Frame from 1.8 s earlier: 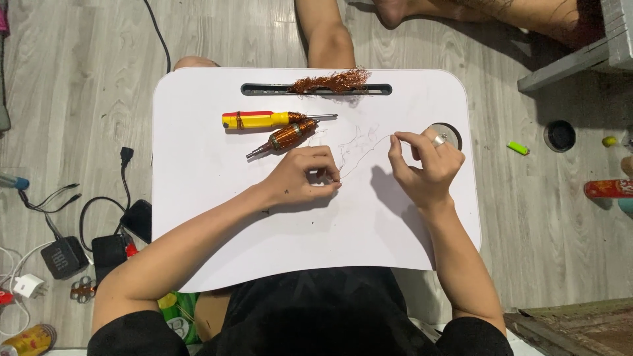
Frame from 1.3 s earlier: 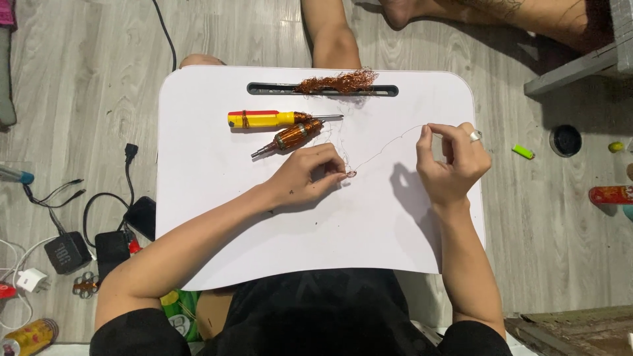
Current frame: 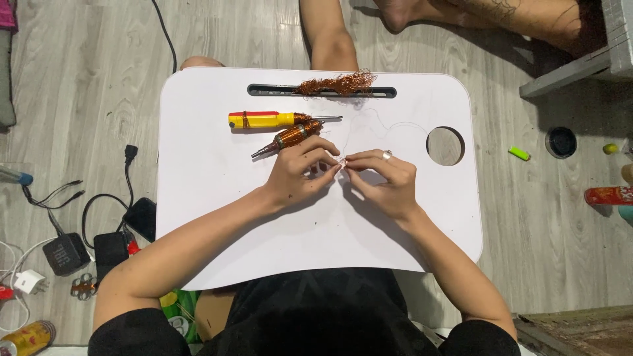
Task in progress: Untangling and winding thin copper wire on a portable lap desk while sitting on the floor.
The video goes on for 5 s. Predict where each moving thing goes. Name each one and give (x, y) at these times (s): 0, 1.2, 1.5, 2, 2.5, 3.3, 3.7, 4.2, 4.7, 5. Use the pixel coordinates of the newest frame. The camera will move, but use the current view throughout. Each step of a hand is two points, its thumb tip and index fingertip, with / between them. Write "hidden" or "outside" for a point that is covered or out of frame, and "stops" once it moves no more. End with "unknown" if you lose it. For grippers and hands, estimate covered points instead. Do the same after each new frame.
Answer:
right hand: (346, 167)/(348, 165) (351, 162)/(344, 162) (345, 167)/(350, 162) (343, 167)/(343, 166) (349, 173)/(349, 177) (350, 164)/(351, 159) (347, 166)/(347, 163) (348, 169)/(354, 151) (351, 163)/(355, 163) (351, 164)/(353, 163)

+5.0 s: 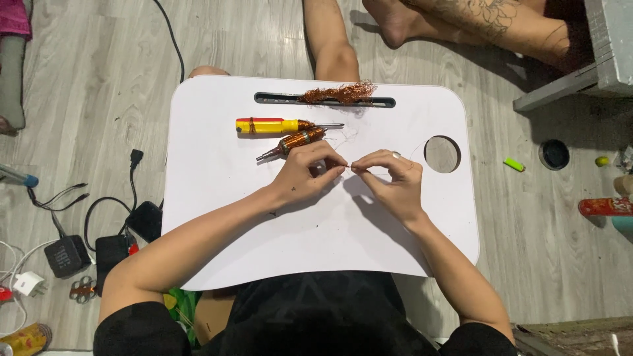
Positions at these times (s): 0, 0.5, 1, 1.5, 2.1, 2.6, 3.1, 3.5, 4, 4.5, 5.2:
right hand: (354, 169)/(356, 167) (354, 170)/(355, 175) (356, 168)/(356, 171) (352, 172)/(352, 171) (352, 169)/(349, 170) (350, 172)/(348, 178) (348, 172)/(344, 178) (352, 167)/(348, 171) (356, 166)/(350, 169) (350, 169)/(351, 173) (345, 171)/(344, 177)

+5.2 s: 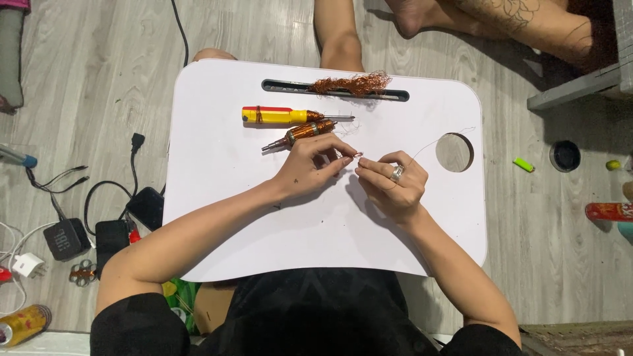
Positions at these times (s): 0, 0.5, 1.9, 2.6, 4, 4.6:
thin copper wire with small coil: (358, 155) (358, 159) (362, 171) (362, 167) (351, 165) (352, 159)
left hand: (349, 159)/(355, 154) (350, 161)/(355, 156) (351, 177)/(352, 172) (350, 171)/(353, 167) (348, 164)/(348, 161) (348, 159)/(348, 156)
right hand: (357, 166)/(356, 172) (368, 160)/(363, 157) (367, 168)/(368, 170) (371, 169)/(366, 166) (356, 168)/(358, 176) (361, 170)/(359, 175)

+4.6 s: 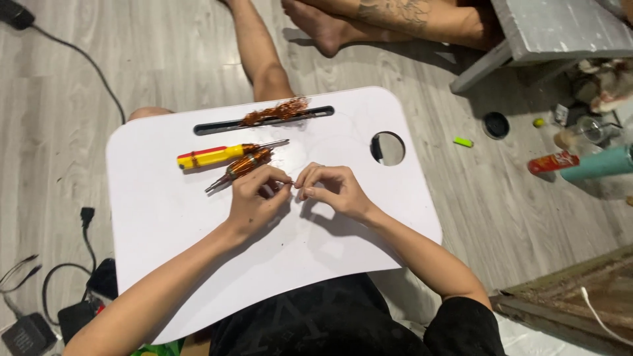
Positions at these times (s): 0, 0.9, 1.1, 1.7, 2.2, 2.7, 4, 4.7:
left hand: (291, 185)/(290, 182) (297, 197)/(299, 193) (297, 193)/(299, 189) (291, 188)/(294, 181) (293, 196)/(295, 175) (292, 192)/(292, 177) (293, 196)/(299, 190) (289, 185)/(296, 180)
right hand: (304, 193)/(304, 198) (303, 191)/(298, 191) (305, 189)/(301, 189) (310, 177)/(306, 182) (313, 175)/(306, 178) (314, 176)/(308, 178) (308, 185)/(303, 188) (308, 180)/(303, 182)

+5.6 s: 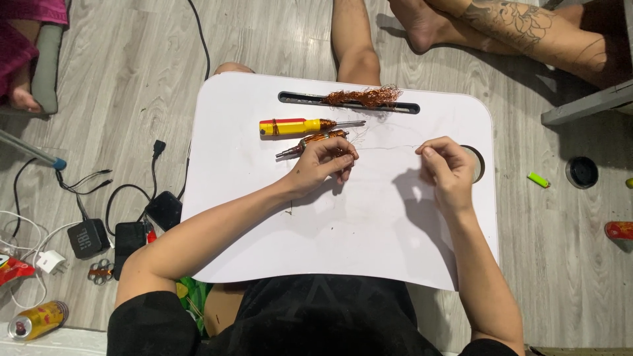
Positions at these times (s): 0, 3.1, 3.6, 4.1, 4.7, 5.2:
thin copper wire with small coil: (358, 150) (365, 179) (371, 178) (366, 172) (367, 178) (363, 180)
left hand: (350, 157)/(357, 157) (357, 172)/(357, 175) (363, 180)/(363, 178) (359, 173)/(360, 171) stops

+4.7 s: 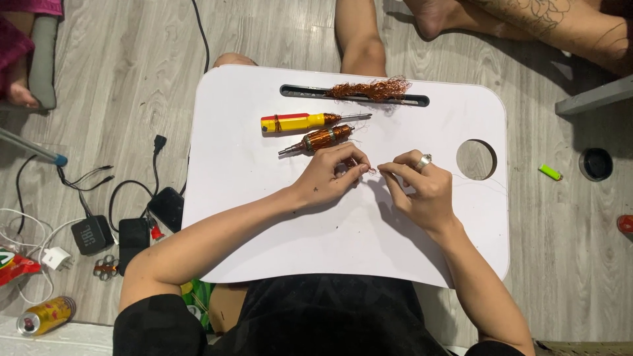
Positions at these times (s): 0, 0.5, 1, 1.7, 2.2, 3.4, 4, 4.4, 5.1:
right hand: (387, 166)/(382, 169) (381, 169)/(375, 172) (387, 167)/(381, 166) (379, 171)/(375, 172) (370, 171)/(365, 171) (374, 175)/(370, 176) (369, 178)/(367, 177) (361, 181)/(362, 184) (368, 176)/(366, 181)

